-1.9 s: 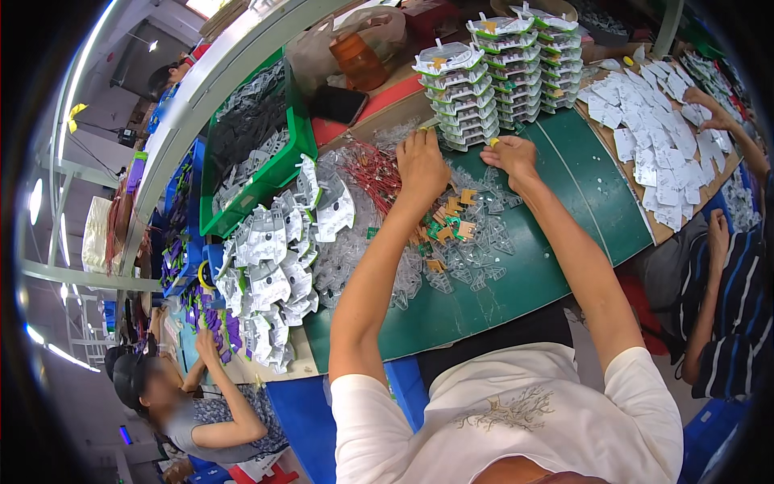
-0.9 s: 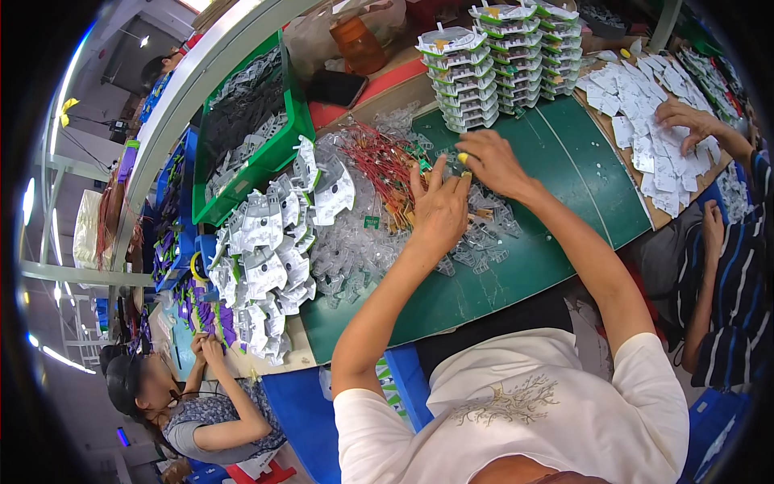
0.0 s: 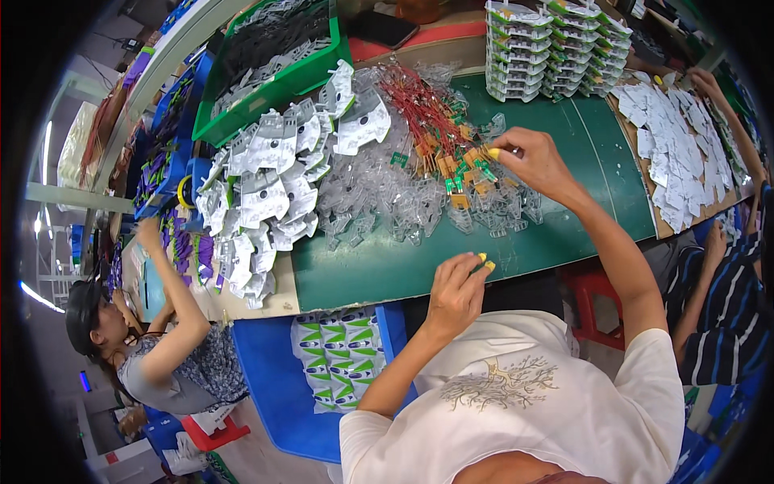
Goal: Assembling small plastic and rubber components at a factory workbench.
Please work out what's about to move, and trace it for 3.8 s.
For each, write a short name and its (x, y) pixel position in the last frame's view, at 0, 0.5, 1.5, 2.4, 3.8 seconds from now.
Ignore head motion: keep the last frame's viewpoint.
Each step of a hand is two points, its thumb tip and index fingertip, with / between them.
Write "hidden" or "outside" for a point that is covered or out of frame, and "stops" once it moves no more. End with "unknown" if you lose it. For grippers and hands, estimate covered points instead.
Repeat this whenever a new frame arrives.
white plastic housing: (264, 202) (264, 202) (264, 202) (264, 202) (439, 276)
small circuit board with red wires: hidden (498, 122) (464, 240) (440, 254) (463, 263)
left hand: (477, 279)/(486, 267) (459, 297)/(463, 288) (419, 256)/(420, 240) (439, 260)/(428, 241) (441, 305)/(439, 292)
right hand: (499, 149)/(496, 146) (498, 112)/(497, 112) (501, 251)/(497, 246) (453, 261)/(450, 253) (469, 267)/(465, 258)

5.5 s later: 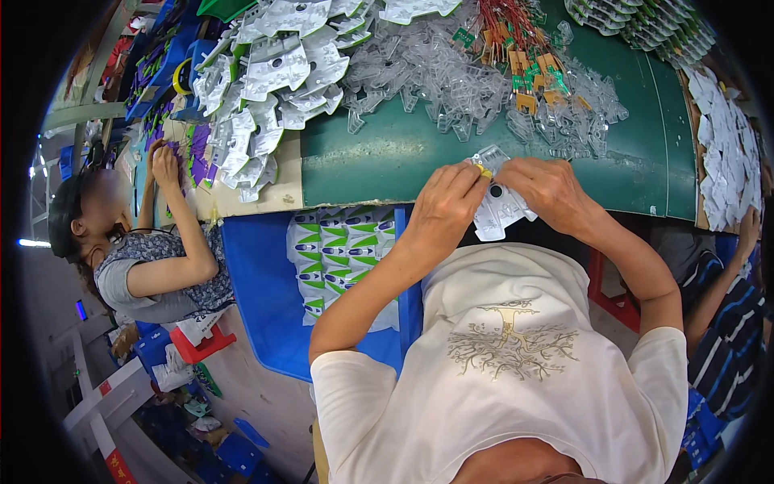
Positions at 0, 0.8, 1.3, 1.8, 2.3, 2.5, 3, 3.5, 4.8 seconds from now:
white plastic housing: (496, 194) (501, 193) (501, 200) (521, 160) hidden hidden hidden hidden hidden
small circuit board with red wires: hidden hidden hidden hidden hidden hidden hidden (554, 88) (527, 168)
left hand: (474, 196)/(486, 180) (482, 190)/(497, 142) (482, 195)/(489, 147) (455, 173)/(447, 138) (460, 162)/(443, 129) (462, 166)/(449, 137) (465, 161)/(455, 138) (466, 162)/(458, 143) (505, 173)/(502, 157)
right hand: (516, 186)/(504, 177) (532, 197)/(523, 182) (528, 223)/(518, 210) (570, 170)/(570, 156) unknown

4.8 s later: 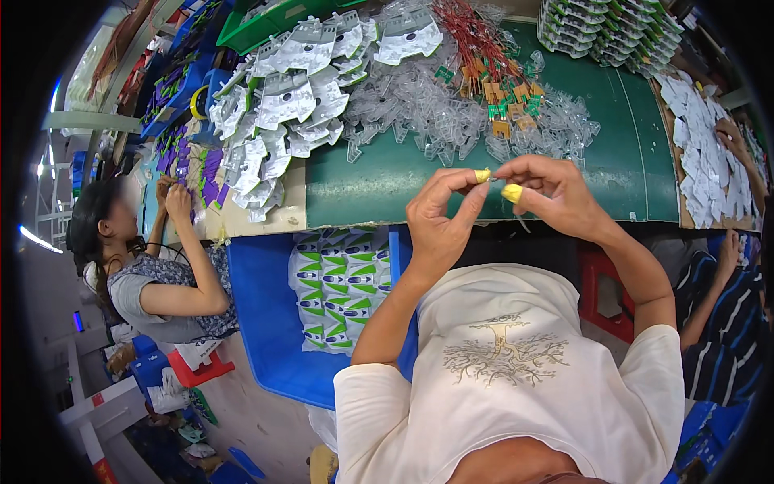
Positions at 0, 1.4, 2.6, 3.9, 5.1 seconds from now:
white plastic housing: (408, 38) (408, 38) (419, 35) (487, 215) (493, 216)
small circuit board with red wires: (501, 183) (494, 154) (522, 154) (545, 183) hidden
clear plastic piece: hidden hidden hidden (458, 147) (483, 188)
left hand: (481, 189)/(478, 175) (488, 172)/(471, 142) (408, 69)/(414, 56) (452, 168)/(460, 155) (476, 216)/(482, 201)
right hand: (514, 191)/(502, 179) (509, 172)/(504, 160) (530, 165)/(528, 159) (514, 216)/(499, 205) (508, 204)/(502, 197)

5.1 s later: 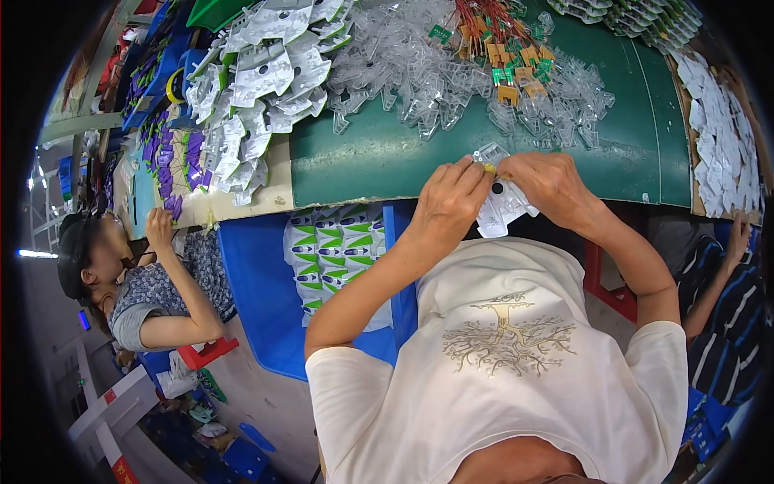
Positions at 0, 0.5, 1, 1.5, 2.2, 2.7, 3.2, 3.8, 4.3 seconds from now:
white plastic housing: (498, 191) (498, 191) (502, 191) (504, 187) (615, 184) (622, 121) stops
small circuit board with red wires: hidden hidden hidden (498, 209) (606, 208) (613, 138) stops
small circuit board with red wires: hidden hidden hidden hidden hidden hidden (520, 41) (518, 28) (511, 114)
left hand: (479, 191)/(486, 175) (483, 187)/(487, 165) (483, 183)/(493, 139) (485, 186)/(500, 139) (599, 124)/(604, 98) (541, 130)/(557, 108) (494, 155)/(512, 136) (467, 104)/(468, 79) (453, 126)/(448, 106)
right hand: (514, 178)/(508, 171) (521, 189)/(515, 172) (523, 196)/(517, 176) (526, 215)/(514, 201) (637, 213)/(643, 207) (642, 151)/(645, 144) (537, 47)/(534, 38) (533, 24)/(523, 25) (547, 127)/(542, 116)

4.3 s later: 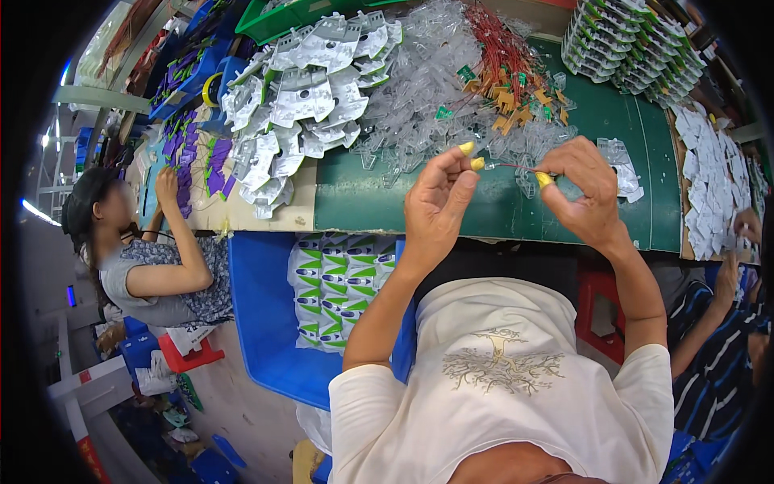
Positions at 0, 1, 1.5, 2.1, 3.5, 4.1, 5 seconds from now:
white plastic housing: (302, 98) (302, 98) (301, 100) (468, 224) (497, 227) (501, 229) (504, 227)
small circuit board with red wires: (522, 168) (509, 193) (524, 184) (514, 207) hidden hidden hidden
clear plastic piece: hidden hidden hidden hidden (428, 200) (493, 202) hidden
left hand: (472, 174)/(470, 156) (501, 201)/(496, 187) (343, 128)/(344, 104) (462, 255)/(468, 243) (436, 210)/(423, 203) (472, 232)/(486, 218) (487, 228)/(508, 190)
right hand: (552, 180)/(549, 171) (517, 204)/(513, 196) (528, 190)/(526, 183) (524, 212)/(521, 204) (520, 229)/(505, 217) (518, 227)/(505, 217) (526, 241)/(524, 221)

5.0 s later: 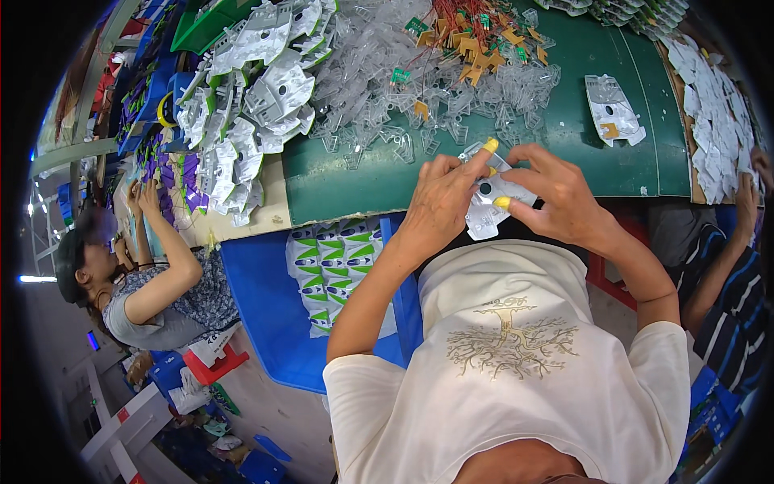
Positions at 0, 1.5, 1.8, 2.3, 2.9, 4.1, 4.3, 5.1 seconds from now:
white plastic housing: (487, 190) (608, 105) (613, 92) (617, 106) stops
white plastic housing: (282, 92) (282, 92) (282, 92) (282, 92) (282, 92) (282, 92) (274, 88) (460, 200)
small circuit board with red wires: hidden hidden hidden (451, 106) (496, 176) (476, 142) (475, 153) (468, 189)
left hand: (471, 191)/(486, 146) (469, 195)/(471, 170) (475, 193)/(476, 171) (473, 196)/(477, 179) (448, 152)/(440, 118) (394, 136)/(381, 107) (302, 109)/(301, 84) (452, 242)/(456, 228)
right hand: (515, 201)/(510, 179) (639, 129)/(641, 120) (592, 102)/(592, 86) (454, 84)/(453, 81) (527, 199)/(523, 195) (483, 148)/(481, 141) (485, 156)/(482, 151) (482, 193)/(479, 187)

